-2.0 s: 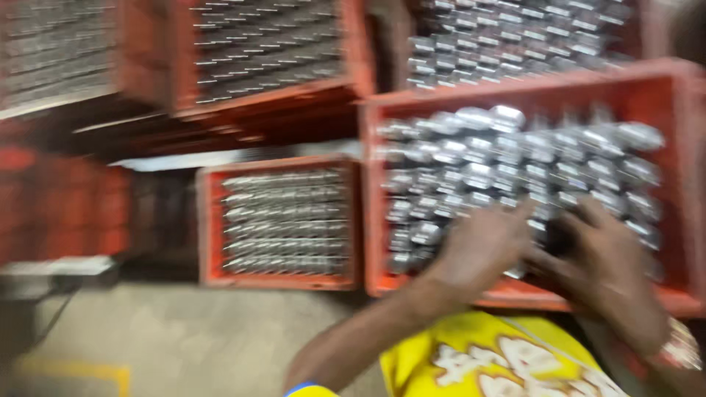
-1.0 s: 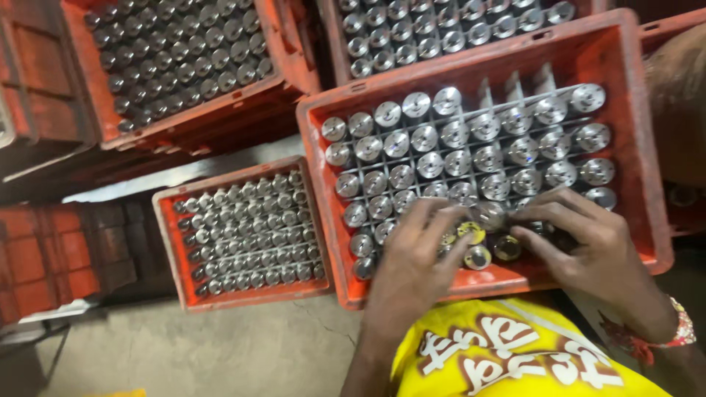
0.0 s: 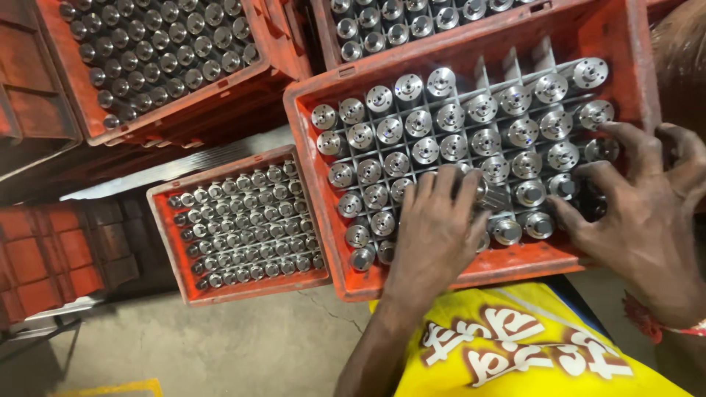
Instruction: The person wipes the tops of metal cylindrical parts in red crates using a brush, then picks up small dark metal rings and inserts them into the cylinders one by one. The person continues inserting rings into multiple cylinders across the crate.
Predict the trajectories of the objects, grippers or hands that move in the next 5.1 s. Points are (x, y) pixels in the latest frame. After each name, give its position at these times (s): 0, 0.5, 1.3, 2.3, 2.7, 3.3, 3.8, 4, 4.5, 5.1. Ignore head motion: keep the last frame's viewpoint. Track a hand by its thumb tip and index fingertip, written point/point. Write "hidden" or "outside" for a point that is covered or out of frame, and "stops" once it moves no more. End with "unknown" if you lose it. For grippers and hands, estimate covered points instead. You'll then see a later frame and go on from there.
steel cylinder: hidden hidden (571, 220) (571, 220) (571, 220) (571, 220) (577, 221) (579, 221) (492, 187) hidden
left hand: (484, 217)/(477, 178) (507, 232)/(507, 195) (526, 200)/(534, 191) (529, 213)/(544, 183) (533, 217)/(545, 188) (547, 221)/(553, 202) (574, 224)/(565, 223) (570, 228)/(573, 208) (551, 206)/(546, 170) (537, 245)/(535, 225)
right hand: (567, 205)/(592, 183) (568, 205)/(588, 182) (590, 209)/(612, 184) (587, 207)/(616, 170) (611, 235)/(642, 208) (601, 206)/(607, 178) (602, 233)/(601, 205) (614, 229)/(618, 198) (622, 245)/(638, 211) (598, 228)/(599, 207)

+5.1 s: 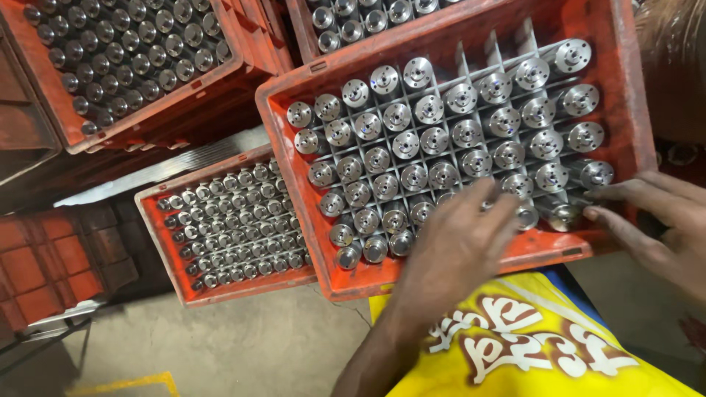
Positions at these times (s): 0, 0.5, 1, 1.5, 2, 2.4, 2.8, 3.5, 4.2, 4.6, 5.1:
steel cylinder: hidden hidden (421, 224) (479, 265) hidden hidden hidden hidden hidden hidden hidden
steel cylinder: (525, 216) (522, 216) (660, 212) hidden hidden hidden hidden hidden hidden hidden hidden
steel cylinder: hidden hidden (458, 230) (459, 231) (461, 232) (515, 244) (488, 234) (469, 243) hidden hidden hidden
steel cylinder: hidden hidden hidden hidden (415, 245) (415, 245) (429, 240) (350, 265) (437, 250) hidden hidden
left hand: (522, 234)/(520, 215) (485, 231)/(489, 222) (472, 244)/(457, 203) (496, 266)/(500, 241) (416, 255)/(437, 224) (384, 267)/(385, 249) (409, 263)/(435, 233) (335, 303)/(347, 270) (450, 276)/(437, 236) (443, 274)/(435, 256) (376, 265)/(373, 242)
right hand: (586, 214)/(587, 191) (520, 235)/(544, 209) (580, 245)/(597, 211) (540, 240)/(537, 219) (475, 251)/(497, 230) (534, 265)/(505, 208) (483, 256)/(491, 214) (464, 267)/(462, 236) (481, 271)/(477, 239) (472, 261)/(464, 241) (454, 264)/(406, 237)

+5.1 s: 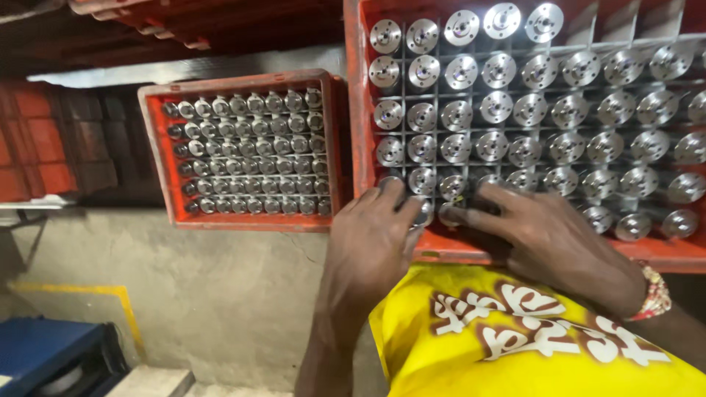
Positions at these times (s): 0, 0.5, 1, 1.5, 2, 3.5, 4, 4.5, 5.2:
steel cylinder: (420, 213) (403, 223) (380, 236) (433, 236) (432, 221) hidden hidden hidden hidden
steel cylinder: (451, 214) (452, 205) (528, 231) (490, 223) hidden hidden hidden hidden hidden
steel cylinder: hidden hidden hidden hidden (388, 212) (445, 235) (422, 211) stops
left hand: (413, 229)/(416, 204) (406, 217)/(418, 204) (376, 262)/(376, 213) (447, 238)/(444, 218) (391, 223)/(377, 195) (344, 231)/(321, 194) (408, 182)/(382, 136) (381, 163)/(358, 121) (382, 151)/(361, 114)
right hand: (487, 248)/(445, 208) (466, 245)/(449, 197) (532, 231)/(523, 188) (470, 238)/(466, 210) (459, 240)/(442, 210) (419, 232)/(421, 220) (468, 207)/(471, 193) unknown

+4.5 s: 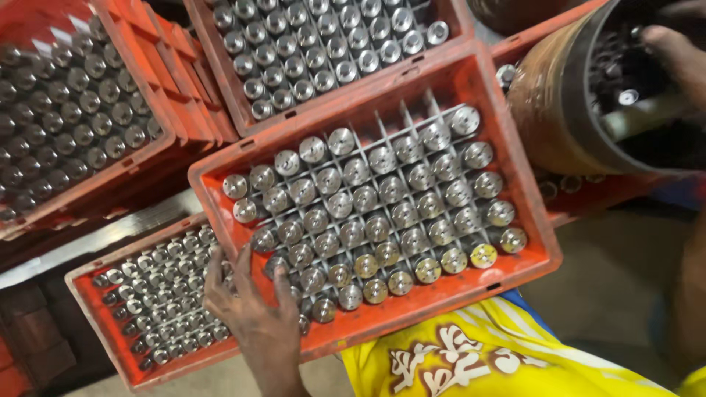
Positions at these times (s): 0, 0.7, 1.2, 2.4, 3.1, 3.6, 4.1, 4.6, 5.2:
handful of dark metal rings: hidden hidden (690, 37) (363, 242) (283, 269) (250, 278) (237, 261) (245, 254) (244, 255)
small dark metal ring: hidden hidden hidden hidden (250, 171) (241, 168) (219, 184) stops
small dark metal ring: hidden hidden hidden hidden hidden hidden hidden (252, 270) (275, 162)
left hand: (283, 272)/(248, 248) (278, 262)/(247, 242) (277, 262)/(250, 242) (348, 198)/(363, 155) (256, 248)/(272, 230) (223, 262)/(232, 244) (203, 255)/(205, 226) (214, 251)/(219, 225) (215, 254)/(218, 233)

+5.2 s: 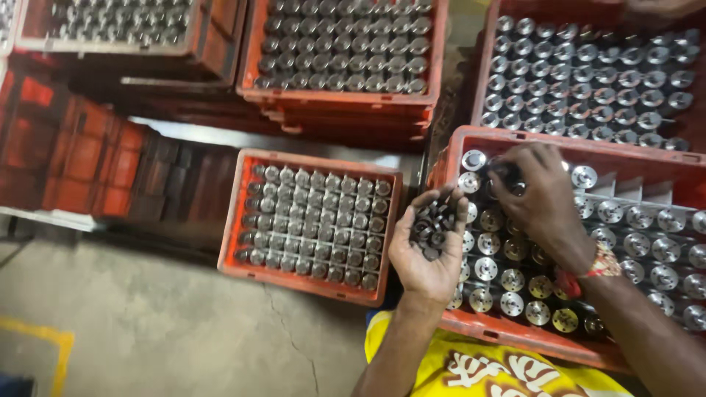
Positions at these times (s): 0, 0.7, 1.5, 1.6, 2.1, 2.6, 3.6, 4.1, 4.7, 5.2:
handful of dark metal rings: (432, 224) (441, 225) (435, 227) (435, 225) (438, 226) (446, 227) (464, 234) (462, 231) (461, 235) (461, 240)
small dark metal ring: hidden (471, 213) (525, 167) stops
small dark metal ring: hidden hidden hidden hidden hidden (463, 211) (552, 174) (556, 169) stops
small dark metal ring: hidden hidden hidden hidden hidden hidden hidden (480, 235) (494, 217) (580, 181)
left hand: (406, 209)/(428, 194) (413, 208)/(436, 186) (411, 205)/(433, 186) (412, 205)/(435, 186) (415, 206)/(439, 190) (424, 204)/(452, 182) (443, 214)/(471, 199) (438, 208)/(467, 193) (443, 211)/(473, 194) (445, 217)/(473, 205)
right hand: (492, 179)/(502, 166) (477, 217)/(474, 205) (518, 176)/(532, 163) (522, 178)/(534, 164) (522, 193)/(527, 177) (481, 231)/(468, 214) (558, 177)/(562, 177) (484, 249)/(483, 230) (506, 219)/(513, 204) (580, 193)/(592, 190)

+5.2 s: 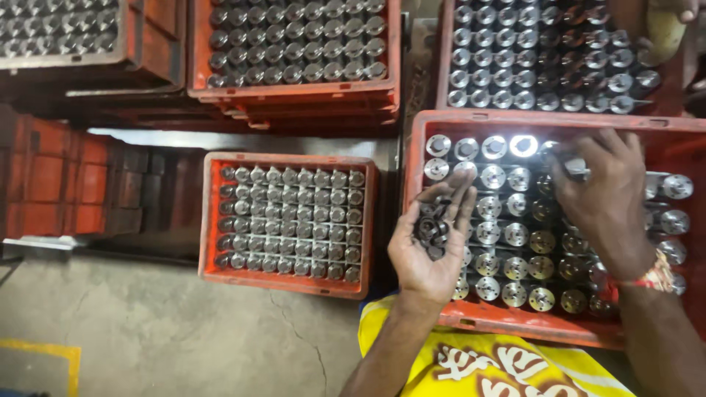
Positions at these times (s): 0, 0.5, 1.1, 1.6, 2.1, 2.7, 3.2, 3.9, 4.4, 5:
handful of dark metal rings: (431, 226) (431, 223) (395, 232) (386, 228) (415, 235) (406, 232) (402, 236) (401, 234) stops
small dark metal ring: hidden (464, 192) (436, 166) stops
small dark metal ring: hidden hidden hidden hidden (429, 202) (466, 174) (462, 173) (456, 172) (465, 171) (465, 171)
left hand: (414, 204)/(440, 190) (410, 199)/(439, 166) (373, 210)/(395, 179) (365, 209)/(385, 182) (398, 212)/(427, 176) (387, 208)/(415, 177) (386, 211)/(414, 183) (383, 211)/(409, 185) (378, 215)/(400, 190) (378, 212)/(402, 189)
right hand: (551, 163)/(564, 159) (479, 193)/(476, 178) (451, 171)/(449, 155) (453, 194)/(442, 179) (448, 217)/(432, 203) (477, 192)/(473, 171) (471, 203)/(467, 184) (470, 197)/(466, 188) (482, 157)/(482, 161) (476, 160)/(478, 153)

